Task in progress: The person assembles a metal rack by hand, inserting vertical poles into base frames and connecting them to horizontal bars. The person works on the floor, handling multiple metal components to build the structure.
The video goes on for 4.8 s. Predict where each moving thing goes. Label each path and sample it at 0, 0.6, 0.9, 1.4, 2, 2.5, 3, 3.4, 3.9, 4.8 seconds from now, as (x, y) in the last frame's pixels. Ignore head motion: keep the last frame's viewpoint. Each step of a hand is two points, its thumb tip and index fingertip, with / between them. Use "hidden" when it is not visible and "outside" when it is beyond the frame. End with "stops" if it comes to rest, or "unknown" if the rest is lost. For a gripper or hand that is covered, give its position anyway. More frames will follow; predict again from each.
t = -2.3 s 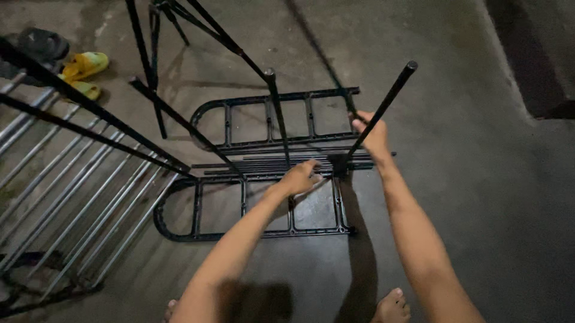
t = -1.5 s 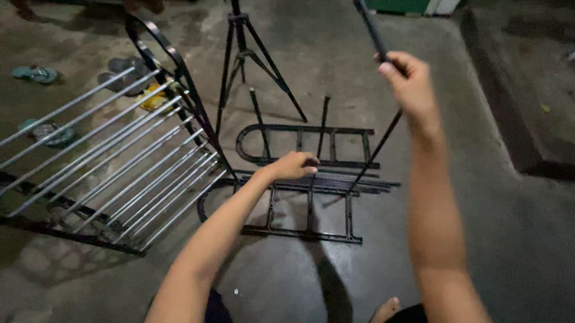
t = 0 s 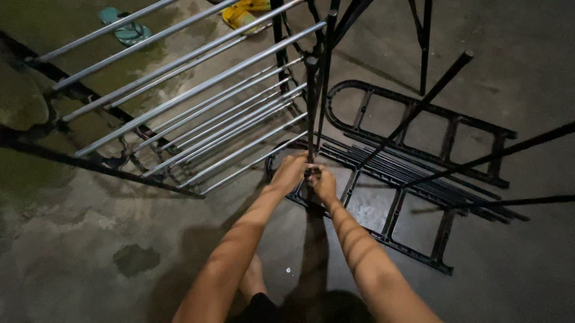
black metal rod: (311, 121) (325, 124) (316, 125) (319, 126) (323, 127) (302, 134) (311, 123) (316, 126) stops
left hand: (306, 165)/(312, 154) (304, 166)/(312, 157) (304, 156)/(306, 164) (302, 171)/(310, 155) (306, 170)/(313, 156) (306, 167)/(312, 167) (308, 167)/(305, 164) (321, 194)/(312, 182) (329, 195)/(323, 181) (355, 190)/(353, 175)
right hand: (311, 177)/(312, 167) (307, 177)/(307, 171) (309, 174)/(306, 172) (306, 176)/(303, 171) (303, 176)/(304, 172) (312, 177)/(310, 173) (339, 178)/(339, 175) (389, 170)/(390, 157) (381, 165)/(387, 157) (470, 96)/(474, 95)

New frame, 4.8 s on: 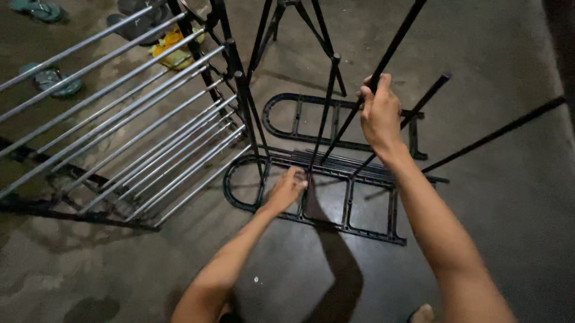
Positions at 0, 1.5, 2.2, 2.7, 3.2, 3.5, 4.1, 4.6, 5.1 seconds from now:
black metal rod: (370, 90) (334, 153) (337, 155) (339, 136) (321, 150) (331, 148) (332, 154) (330, 158) (333, 137)
left hand: (306, 184)/(302, 172) (316, 187)/(312, 179) (315, 181)/(320, 176) (311, 185)/(315, 173) (311, 185)/(313, 180) (307, 184)/(314, 178) (309, 183)/(312, 182) (311, 184)/(315, 180) (313, 178)/(316, 172)
right hand: (366, 85)/(370, 84) (337, 176)/(325, 162) (335, 170)/(326, 161) (313, 193)/(309, 193) (307, 192)/(307, 193) (309, 192)/(308, 190) (309, 196)/(308, 195) (309, 194)/(308, 193) (310, 187)/(309, 184)

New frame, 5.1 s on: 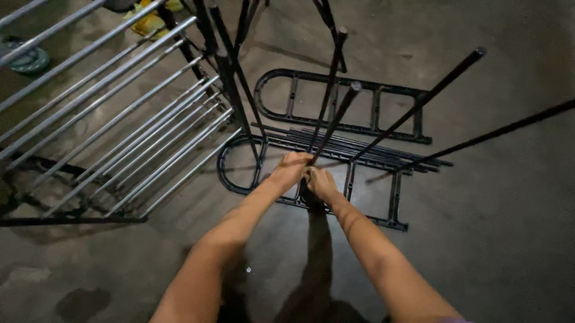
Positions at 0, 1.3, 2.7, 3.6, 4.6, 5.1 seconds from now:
black metal rod: hidden hidden (270, 150) (247, 163) (244, 146) (263, 158)
left hand: (309, 168)/(313, 162) (318, 166)/(314, 157) (250, 180)/(252, 177) (263, 193)/(262, 187) (257, 183)/(259, 162) (252, 160)/(261, 175)
right hand: (307, 175)/(306, 173) (342, 135)/(345, 130) (252, 163)/(261, 154) (233, 177)/(248, 162) (260, 190)/(262, 178) (259, 182)/(260, 179)

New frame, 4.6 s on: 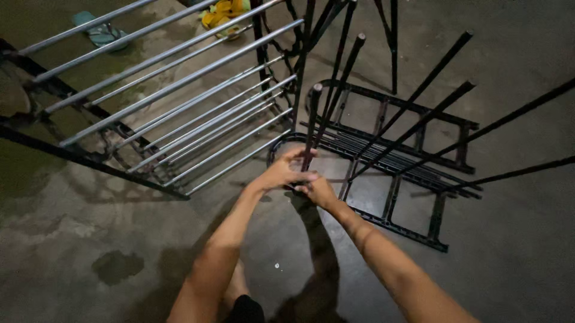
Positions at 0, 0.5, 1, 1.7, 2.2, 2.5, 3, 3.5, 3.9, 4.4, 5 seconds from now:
black metal rod: (310, 139) (327, 152) (328, 144) (313, 147) (299, 145) stops
black metal rod: hidden hidden hidden hidden hidden hidden hidden hidden (447, 103) (465, 182) (388, 188)
left hand: (307, 177)/(310, 160) (312, 154)/(313, 171) (318, 150)/(316, 167) (303, 153)/(316, 164) (326, 159)/(322, 157) (358, 179)/(364, 170) (340, 181)/(342, 170) (341, 180)/(345, 172) (343, 184)/(343, 180) (351, 193)/(352, 183) (358, 200)/(355, 195)
right hand: (298, 189)/(301, 178) (298, 182)/(298, 180) (293, 189)/(297, 178) (298, 191)/(299, 187) (342, 200)/(341, 192) (374, 169)/(376, 163) (371, 161)/(380, 153) (381, 150)/(384, 144) (431, 99)/(436, 96) (417, 160)/(446, 159) (375, 182)/(390, 179)

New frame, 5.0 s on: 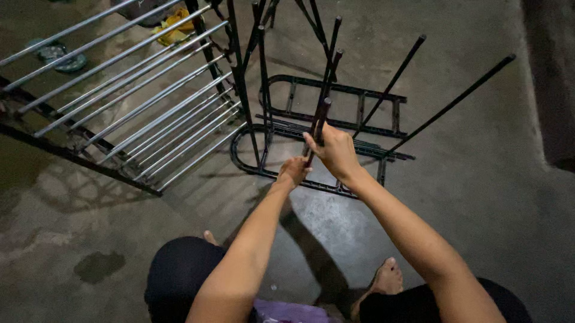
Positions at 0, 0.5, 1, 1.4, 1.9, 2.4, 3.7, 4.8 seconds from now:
black metal rod: (315, 139) (318, 135) (316, 137) (315, 138) (306, 148) (301, 149) (304, 141) (304, 141)
left hand: (311, 169)/(308, 165) (307, 168)/(307, 167) (303, 168)/(305, 168) (302, 169)/(305, 170) (300, 171)/(303, 168) (298, 172)/(301, 172) (320, 189)/(311, 182) (329, 150)/(327, 146)
right hand: (305, 136)/(316, 132) (305, 134)/(318, 136) (305, 132)/(318, 138) (304, 134)/(317, 140) (299, 134)/(301, 152) (293, 138)/(296, 153) (307, 150)/(311, 127) (343, 151)/(344, 147)

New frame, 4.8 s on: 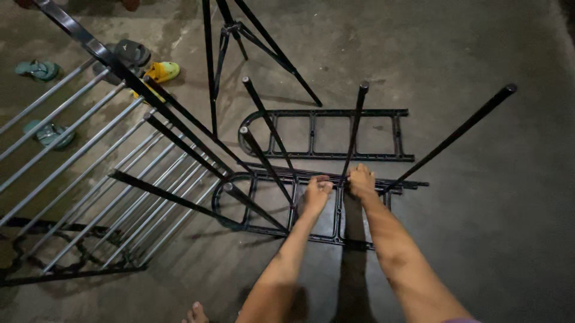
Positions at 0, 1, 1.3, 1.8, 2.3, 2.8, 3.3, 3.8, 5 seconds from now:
black metal rod: hidden (447, 143) (382, 205) (368, 213) (368, 197) (361, 194) (373, 183) (350, 180) (358, 190)
left hand: (330, 184)/(327, 179) (368, 189)/(360, 159) (389, 225)/(387, 191) (379, 222)/(387, 210) (379, 204)/(383, 192) (363, 192)/(371, 179) (373, 183)/(382, 169) (350, 179)/(357, 170) (337, 185)/(345, 173)
right hand: (349, 180)/(350, 174) (363, 211)/(369, 209) (351, 232)/(355, 226) (350, 208)/(352, 203) (354, 206)/(350, 199) (352, 213)/(349, 199) (356, 208)/(353, 197) (353, 199)/(345, 196) (366, 211)/(356, 188)

